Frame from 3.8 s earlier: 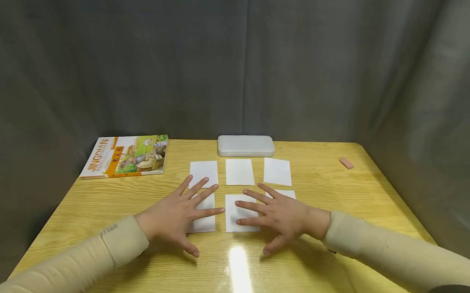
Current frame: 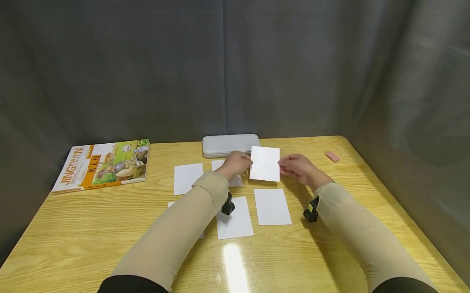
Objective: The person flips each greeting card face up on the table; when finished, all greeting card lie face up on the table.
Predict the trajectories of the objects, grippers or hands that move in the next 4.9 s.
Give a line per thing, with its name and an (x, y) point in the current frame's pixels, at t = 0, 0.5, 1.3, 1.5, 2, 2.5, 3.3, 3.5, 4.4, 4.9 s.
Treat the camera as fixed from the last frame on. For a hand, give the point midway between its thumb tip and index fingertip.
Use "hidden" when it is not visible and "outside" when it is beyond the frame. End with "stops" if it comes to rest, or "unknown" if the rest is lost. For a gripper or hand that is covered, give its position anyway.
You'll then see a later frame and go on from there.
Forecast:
greeting card with pink carnations: (265, 164) (265, 159) (263, 165) (263, 168) (266, 178) (262, 164) (263, 170) (262, 170) (254, 179) (254, 179)
left hand: (252, 162) (251, 157) (249, 160) (250, 160) (251, 166) (247, 164) (252, 183) (253, 177) (226, 186) (226, 189)
right hand: (277, 161) (278, 160) (276, 167) (275, 168) (273, 165) (278, 163) (278, 168) (278, 166) (242, 164) (238, 166)

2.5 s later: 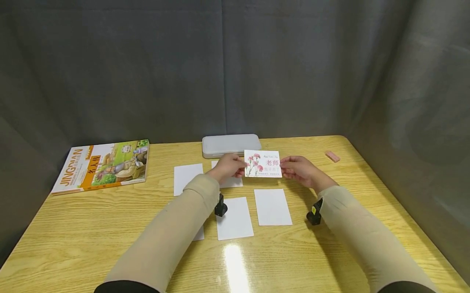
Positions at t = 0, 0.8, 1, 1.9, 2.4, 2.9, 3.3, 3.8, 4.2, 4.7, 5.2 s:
greeting card with pink carnations: (262, 164) (262, 170) (261, 170) (250, 179) stops
greeting card with red calligraphy 桃李满天下: (229, 178) (229, 178) (229, 178) (229, 178) (229, 178) (210, 176) (210, 171) (211, 171) (210, 167) (212, 165) (217, 167)
left hand: (247, 164) (252, 183) (253, 178) (226, 186) (226, 189) (223, 191) (215, 172) (209, 165) (207, 168) (208, 165) (209, 163)
right hand: (278, 163) (278, 168) (278, 166) (242, 164) (239, 166) (238, 165) (238, 164) stops

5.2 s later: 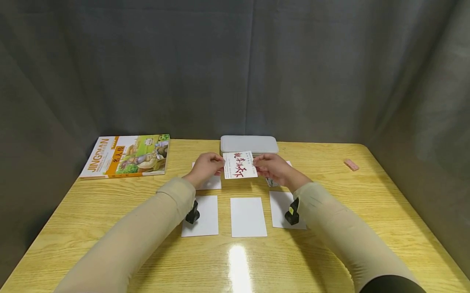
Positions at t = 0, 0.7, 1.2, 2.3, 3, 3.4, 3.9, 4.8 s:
greeting card with red calligraphy 桃李满天下: (240, 165) (241, 175) (241, 169) (244, 178) (239, 179) stops
greeting card with plum blossoms: (209, 179) (209, 179) (209, 179) (209, 179) (209, 179) (209, 179) (209, 179) (200, 162)
left hand: (226, 162) (228, 163) (227, 161) (236, 182) (223, 168) (212, 180) (213, 183) (202, 160)
right hand: (253, 162) (251, 166) (255, 162) (263, 162) (251, 161) (228, 164) (219, 166) (221, 162)

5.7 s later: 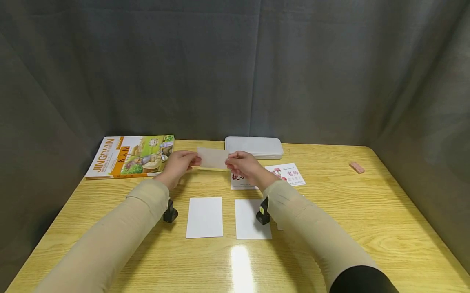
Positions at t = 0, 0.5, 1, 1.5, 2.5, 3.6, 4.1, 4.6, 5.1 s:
greeting card with plum blossoms: (213, 159) (214, 162) (214, 176) (208, 164) (210, 176) stops
left hand: (201, 155) (202, 159) (204, 161) (196, 159) (212, 179) (208, 213) (210, 224) (211, 222) (213, 217)
right hand: (229, 159) (230, 161) (227, 165) (229, 166) (228, 169) (232, 195) (228, 203) stops

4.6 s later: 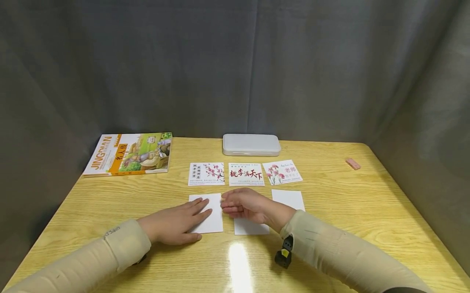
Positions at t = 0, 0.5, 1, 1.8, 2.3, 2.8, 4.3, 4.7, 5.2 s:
greeting card with red calligraphy 师恩难忘: (205, 213) (208, 208) (210, 192) (210, 189) (212, 189) (211, 209) (203, 207) stops
left hand: (210, 218) (211, 213) (199, 185) (197, 185) (199, 184) (202, 187) (214, 210) (214, 211) (217, 209)
right hand: (225, 197) (223, 197) (229, 188) (230, 186) (229, 184) (226, 193) (224, 194) (226, 192) (259, 187)

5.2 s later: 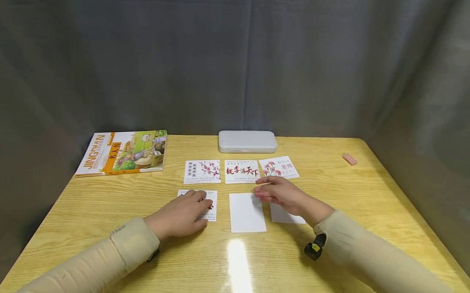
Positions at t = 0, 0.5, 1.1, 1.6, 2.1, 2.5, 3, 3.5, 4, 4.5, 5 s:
greeting card with red calligraphy 老师您辛苦了: (247, 212) (247, 212) (247, 212) (246, 212) (249, 204) (248, 191) (246, 186) (248, 185) (246, 212) (245, 195) (247, 201)
left hand: (213, 207) (250, 222) (252, 231) (250, 230) (250, 211) (234, 185) (232, 183) (233, 184) (233, 187) (227, 184) (238, 189)
right hand: (256, 184) (264, 193) (262, 194) (261, 197) (262, 190) (265, 180) (265, 181) (264, 182) (259, 195) (264, 190) (263, 192)

